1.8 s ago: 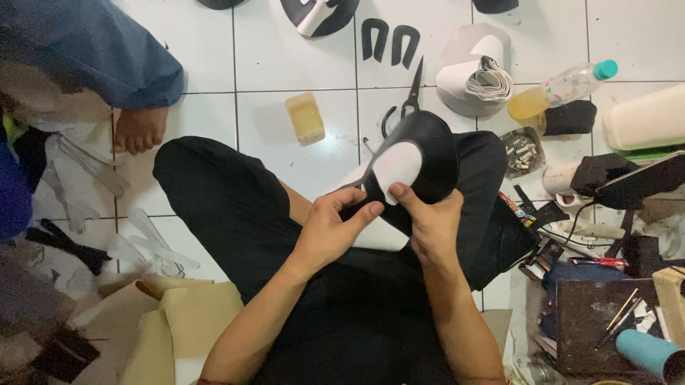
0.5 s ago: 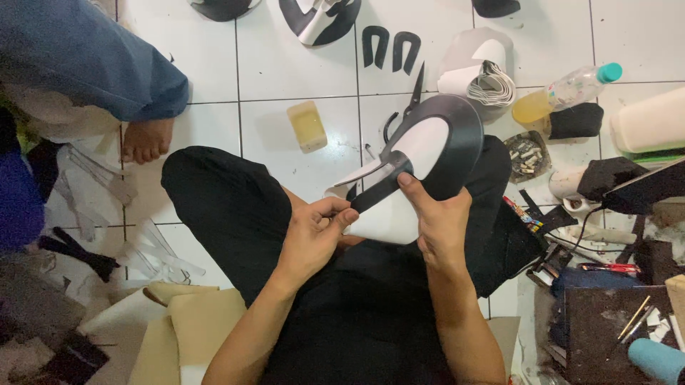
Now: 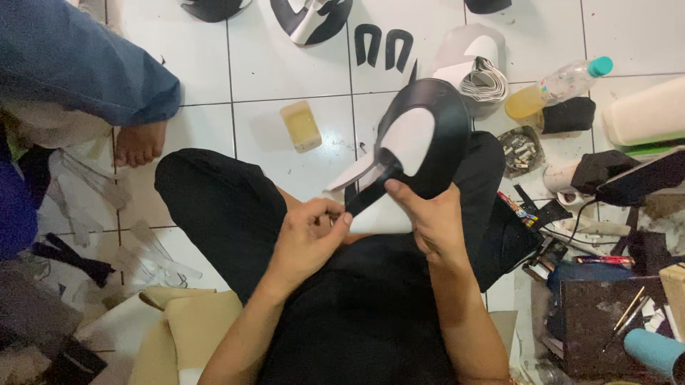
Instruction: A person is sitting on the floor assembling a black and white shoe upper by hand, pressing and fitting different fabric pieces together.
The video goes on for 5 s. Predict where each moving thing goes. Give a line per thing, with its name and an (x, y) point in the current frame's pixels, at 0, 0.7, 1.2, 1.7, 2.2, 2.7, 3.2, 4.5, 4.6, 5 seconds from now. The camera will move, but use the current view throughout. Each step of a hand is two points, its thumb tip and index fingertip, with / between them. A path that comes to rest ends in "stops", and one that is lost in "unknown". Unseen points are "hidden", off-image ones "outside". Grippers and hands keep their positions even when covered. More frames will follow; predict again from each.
black and white shoe upper: (407, 158) (369, 202) (367, 222) (372, 227) (355, 176) outside outside stops
black and white shoe upper: (310, 16) (310, 16) (310, 16) (310, 16) (310, 16) (310, 16) outside (309, 188) (315, 184) (305, 169)
black U-shaped eyestay piece: (367, 42) (367, 42) (367, 42) (367, 42) (367, 42) (367, 42) (367, 42) (367, 42) (367, 42) (353, 35)
left hand: (349, 218)/(345, 216) (346, 215)/(325, 162) (358, 226)/(349, 226) (363, 220)/(361, 201) (318, 163)/(325, 153) outside (307, 25)/(294, 1) (301, 177)/(298, 170) (304, 182)/(296, 171) (290, 167)/(296, 159)
right hand: (384, 180)/(400, 163) (376, 206)/(391, 212) (359, 230)/(372, 224) (374, 226)/(375, 200) (399, 168)/(390, 167) (392, 172)/(385, 171) (383, 170)/(378, 171) (344, 53)/(354, 42) (342, 57)/(353, 41) (358, 60)/(359, 47)

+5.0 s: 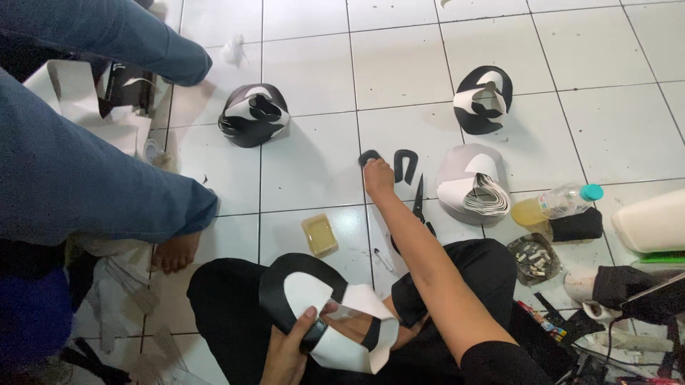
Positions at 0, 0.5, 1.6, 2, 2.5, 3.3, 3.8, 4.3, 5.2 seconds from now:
black and white shoe upper: (326, 310) (322, 270) (361, 344) (369, 344) (378, 342) (389, 358) (388, 359) (392, 366) (374, 384)
black U-shaped eyestay piece: (370, 160) (390, 292) outside outside outside outside outside outside outside
left hand: (312, 308)/(317, 293) (342, 283)/(342, 266) (347, 312)/(357, 292) (368, 358)/(378, 329) (360, 328)/(371, 319) (373, 347)/(379, 352) (371, 353)/(381, 345) (372, 368)/(372, 376) (364, 371)/(379, 346)
right hand: (375, 177)/(375, 167) (417, 291)/(410, 286) (439, 368)/(436, 367) outside outside outside outside outside outside/(402, 380)

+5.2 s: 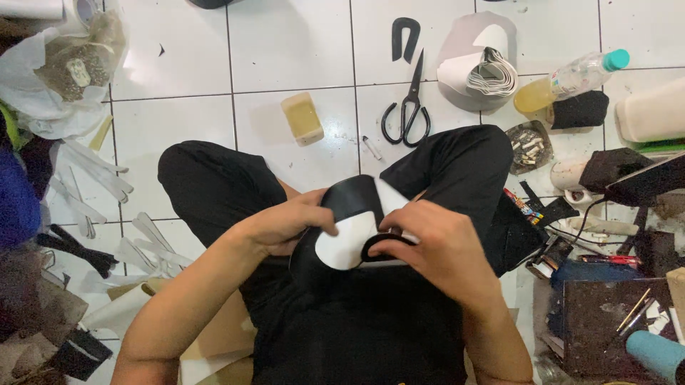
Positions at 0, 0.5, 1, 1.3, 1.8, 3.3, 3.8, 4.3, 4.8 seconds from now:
black and white shoe upper: (351, 233) (363, 217) (372, 201) (374, 202) (377, 208) (366, 229) (369, 216) (368, 220) (364, 227)
black U-shaped eyestay piece: (387, 245) (423, 237) (421, 231) (423, 233) (424, 235) (390, 251) (393, 248) (393, 252) (387, 251)
left hand: (343, 228)/(358, 211) (348, 252)/(367, 224) (365, 232)/(363, 222) (376, 245)/(365, 219) (381, 241)/(381, 222) (365, 257)/(372, 231) (370, 257)/(365, 235) (372, 266)/(361, 252) (363, 258)/(364, 238)
right hand: (374, 246)/(379, 229) (444, 276)/(424, 205) (386, 233)/(394, 227) (384, 234)/(393, 228) (402, 236)/(416, 233) (403, 245)/(425, 246) (397, 248)/(424, 252) (402, 244)/(422, 250) (405, 222)/(401, 230)

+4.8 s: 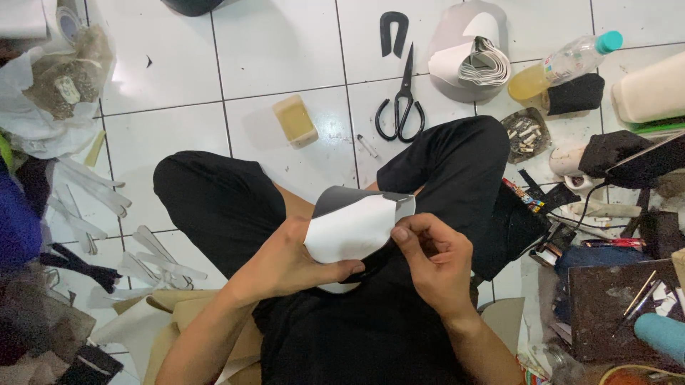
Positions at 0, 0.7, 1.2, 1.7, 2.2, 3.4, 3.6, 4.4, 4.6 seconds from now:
black and white shoe upper: (355, 233) (354, 229) (353, 233) (359, 228) (353, 237) (329, 191) (337, 199) (328, 207) (327, 202)
black U-shaped eyestay piece: (380, 257) (381, 245) (384, 218) (391, 213) (382, 210) (374, 207) (378, 222) (369, 230) (369, 227)
left hand: (355, 266)/(355, 245) (368, 255)/(359, 210) (371, 247)/(363, 217) (374, 248)/(366, 222) (372, 243)/(364, 221) (307, 201)/(326, 206) (338, 230)/(340, 232) (336, 227)/(346, 250) (342, 233)/(341, 218)
right hand: (396, 225)/(393, 234) (392, 218)/(406, 199) (407, 206)/(385, 187) (358, 234)/(364, 201) (364, 243)/(366, 223) (356, 238)/(386, 197) (357, 233)/(361, 204) (360, 244)/(348, 230) (354, 261)/(350, 226)

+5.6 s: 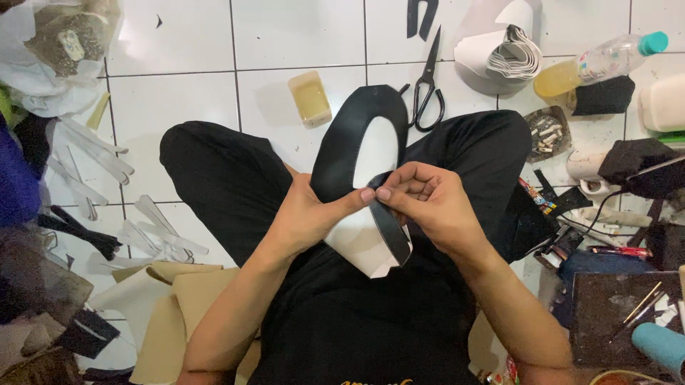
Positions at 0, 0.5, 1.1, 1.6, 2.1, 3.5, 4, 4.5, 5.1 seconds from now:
black and white shoe upper: (362, 180) (355, 165) (337, 149) (355, 172) (346, 216) (386, 196) (393, 204) (402, 203) (401, 201)
black U-shaped eyestay piece: (390, 219) (387, 200) (372, 177) (384, 201) (369, 182) (358, 189) (362, 199) (368, 229) (363, 223)
left hand: (382, 182)/(371, 185) (378, 173)/(367, 192) (351, 167)/(347, 174) (360, 209)/(354, 198) (330, 198)/(339, 185) (372, 201)/(368, 204) (367, 191)/(362, 169) (375, 210)/(388, 186) (363, 203)/(364, 177)
right hand: (379, 193)/(385, 189) (387, 210)/(389, 191) (381, 218)/(386, 213) (373, 200)/(376, 200) (373, 236)/(388, 173) (362, 230)/(382, 195) (366, 226)/(384, 221) (404, 187)/(407, 209) (400, 188)/(402, 212)

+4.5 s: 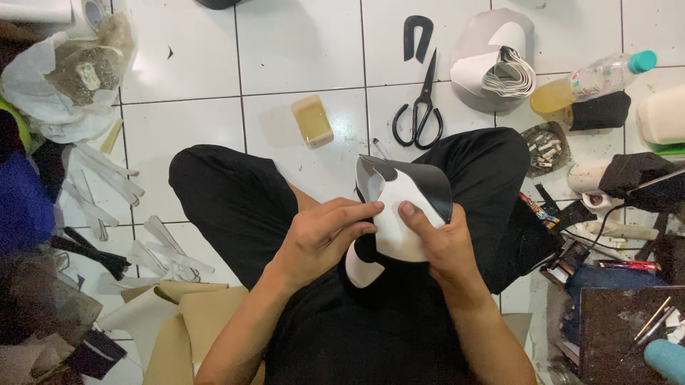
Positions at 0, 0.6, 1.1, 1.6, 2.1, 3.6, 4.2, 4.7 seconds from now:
black and white shoe upper: (398, 216) (397, 214) (395, 214) (363, 231) (375, 218) (392, 179) outside outside
black U-shaped eyestay piece: (366, 242) (361, 236) (357, 238) (344, 218) (357, 197) (376, 175) outside hidden
left hand: (372, 223)/(383, 200) (361, 216)/(361, 192) (360, 207)/(365, 215) (350, 193)/(344, 193) (366, 220)/(346, 223) (372, 243)/(355, 226) outside outside
right hand: (400, 200)/(404, 222) (397, 202)/(399, 225) (383, 208)/(389, 225) (361, 230)/(367, 205) (359, 215)/(375, 195) (409, 165)/(402, 170) (461, 196)/(458, 193) (454, 190)/(454, 184)

